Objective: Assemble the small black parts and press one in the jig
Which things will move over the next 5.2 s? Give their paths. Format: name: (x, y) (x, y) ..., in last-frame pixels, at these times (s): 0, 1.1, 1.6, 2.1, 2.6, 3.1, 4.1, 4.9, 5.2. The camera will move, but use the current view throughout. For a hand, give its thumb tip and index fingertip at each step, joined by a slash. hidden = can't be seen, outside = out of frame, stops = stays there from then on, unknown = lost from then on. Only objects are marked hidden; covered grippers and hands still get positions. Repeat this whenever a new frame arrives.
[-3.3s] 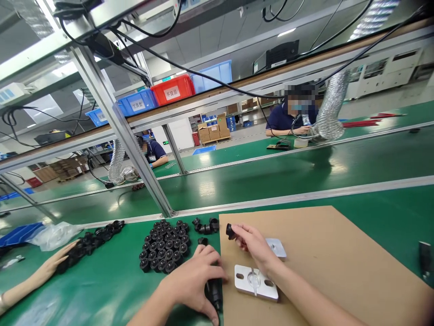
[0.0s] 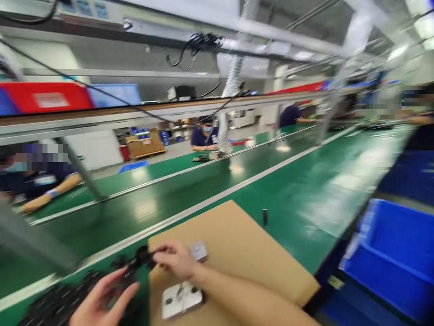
black plastic cap: (151, 260) (142, 272) (139, 279) (139, 281) (138, 284) (140, 285) (142, 275) hidden hidden
black round plastic body: hidden (126, 290) (126, 290) (126, 291) (127, 290) (126, 300) (128, 285) (122, 316) (122, 316)
black plastic cap: hidden hidden hidden hidden hidden hidden hidden (122, 281) (131, 291)
right hand: (144, 258)/(149, 259) (145, 263)/(142, 266) (139, 278)/(137, 274) (141, 288)/(132, 281) (141, 279)/(134, 276) (140, 284)/(150, 293) (137, 283)/(136, 276) (132, 296)/(130, 287) (136, 300)/(127, 284)

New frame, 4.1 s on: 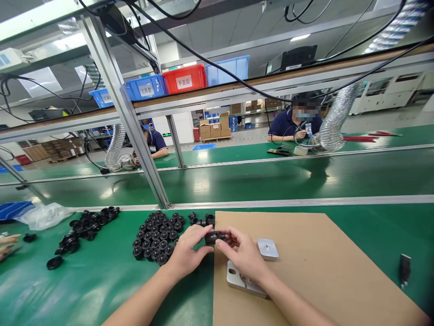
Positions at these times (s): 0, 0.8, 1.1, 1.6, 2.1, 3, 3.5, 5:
black round plastic body: (211, 238) (207, 256) stops
black plastic cap: hidden (202, 232) (211, 243) (217, 238) (219, 231) (221, 238) (220, 241) (214, 242)
black round plastic body: hidden hidden hidden hidden (195, 227) (212, 237) (211, 241) (205, 241)
left hand: (212, 247)/(214, 227) (196, 230)/(201, 231) (206, 238)/(210, 238) (188, 229)/(183, 219) (197, 233)/(195, 227) (211, 245)/(216, 228) (213, 248)/(216, 232) (215, 253)/(212, 234)
right hand: (218, 241)/(215, 235) (212, 248)/(208, 239) (214, 252)/(208, 236) (217, 244)/(215, 236) (220, 237)/(216, 227) (219, 245)/(214, 233) (222, 246)/(213, 237) (223, 251)/(209, 242)

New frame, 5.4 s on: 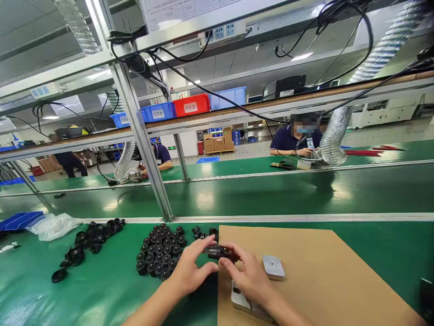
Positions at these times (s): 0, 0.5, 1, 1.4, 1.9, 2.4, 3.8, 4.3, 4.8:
black round plastic body: (214, 252) (215, 251) (211, 277) (210, 281) stops
black plastic cap: hidden hidden (201, 238) (202, 240) (204, 239) (220, 255) (216, 217) (207, 229) (205, 231)
left hand: (214, 261)/(215, 239) (212, 259)/(214, 241) (192, 238)/(197, 232) (200, 247)/(207, 238) (205, 248)/(209, 235) (213, 257)/(218, 237) (205, 246)/(201, 242) (205, 242)/(203, 230) (203, 240)/(202, 227)
right hand: (221, 258)/(217, 249) (223, 256)/(219, 248) (213, 286)/(210, 277) (216, 282)/(217, 286) (221, 263)/(218, 254) (221, 263)/(215, 244) (216, 213)/(215, 218) (208, 232)/(204, 229) (208, 236)/(200, 232)

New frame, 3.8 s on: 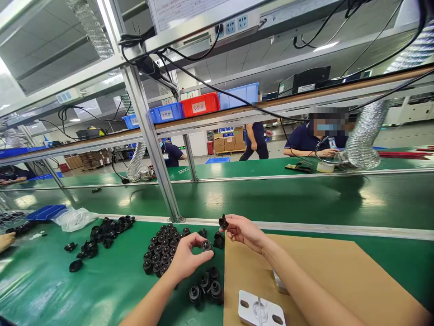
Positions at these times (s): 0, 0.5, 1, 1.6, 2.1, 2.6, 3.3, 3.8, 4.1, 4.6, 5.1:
black plastic cap: (223, 222) (213, 235) (212, 236) (211, 238) (213, 241) (215, 241) hidden hidden hidden hidden hidden
black round plastic body: (206, 245) (201, 238) (193, 237) (192, 240) (192, 240) (194, 239) (203, 255) (197, 263) stops
black plastic cap: hidden hidden hidden hidden hidden hidden hidden hidden hidden (212, 240) (212, 231)
black round plastic body: hidden hidden hidden hidden hidden hidden hidden hidden (189, 239) (190, 234) (200, 236)
left hand: (211, 252)/(207, 247) (212, 248)/(210, 234) (209, 245)/(208, 232) (209, 247)/(209, 233) (210, 249)/(209, 234) (207, 244)/(206, 229) (188, 230)/(191, 221) (191, 241)/(191, 228) (191, 244)/(192, 234) (193, 239)/(192, 232) (204, 242)/(201, 231)
right hand: (224, 218)/(223, 223) (215, 237)/(211, 234) (214, 242)/(206, 237) (212, 244)/(210, 239) (213, 247)/(206, 240) (219, 237)/(210, 232) (219, 254)/(222, 255) unknown

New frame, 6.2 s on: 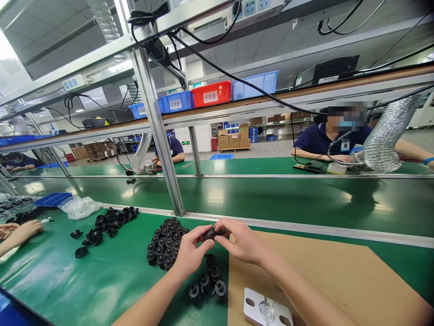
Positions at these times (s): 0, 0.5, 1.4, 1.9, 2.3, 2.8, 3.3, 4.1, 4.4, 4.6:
black round plastic body: (209, 234) (209, 236) (208, 234) (207, 234) (207, 234) (208, 233) (209, 231) (224, 240) (223, 264) (222, 263)
left hand: (214, 240)/(214, 227) (213, 241)/(213, 228) (212, 237)/(213, 229) (214, 242)/(212, 229) (211, 238)/(212, 229) (211, 238)/(210, 227) (210, 235)/(209, 224) (194, 227)/(197, 214) (192, 233)/(190, 230) (194, 238)/(191, 227)
right hand: (219, 238)/(217, 235) (220, 238)/(211, 233) (221, 237)/(212, 239) (217, 238)/(214, 234) (220, 238)/(210, 236) (218, 238)/(211, 232) (222, 230)/(216, 230) (228, 245)/(232, 248) (222, 252)/(228, 254) (224, 241)/(230, 243)

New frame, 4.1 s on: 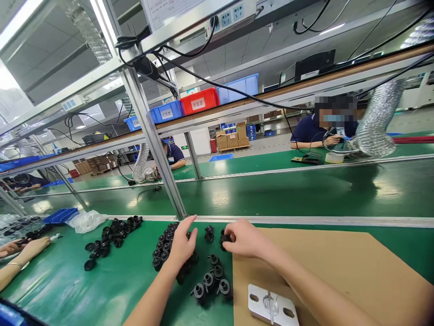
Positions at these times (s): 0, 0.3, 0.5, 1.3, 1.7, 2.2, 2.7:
black round plastic body: (225, 240) (226, 263) stops
black plastic cap: hidden hidden (225, 236) (225, 240) (226, 227) (217, 232) (215, 233)
black round plastic body: hidden hidden hidden (202, 232) (207, 232) stops
left hand: (196, 229)/(197, 217) (195, 236)/(192, 233) (197, 240)/(193, 230) (206, 236)/(203, 232) (212, 238)/(209, 224) (213, 241)/(213, 225) (213, 240)/(211, 227)
right hand: (228, 244)/(233, 247) (224, 251)/(230, 253) (226, 241)/(231, 242) (223, 248)/(224, 242) (224, 218)/(223, 223) (215, 227)/(215, 229) (217, 231)/(212, 230)

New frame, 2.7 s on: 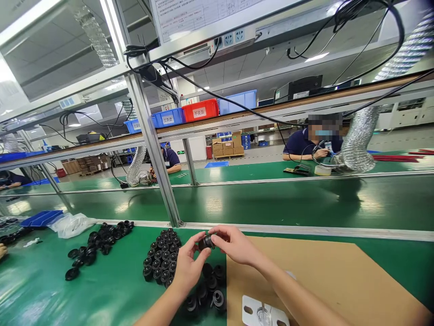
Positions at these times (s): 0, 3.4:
black plastic cap: (211, 240) (221, 237)
black round plastic body: (203, 243) (214, 238)
left hand: (209, 248)/(206, 234) (205, 234)/(203, 226)
right hand: (212, 239)/(208, 238) (220, 244)/(225, 243)

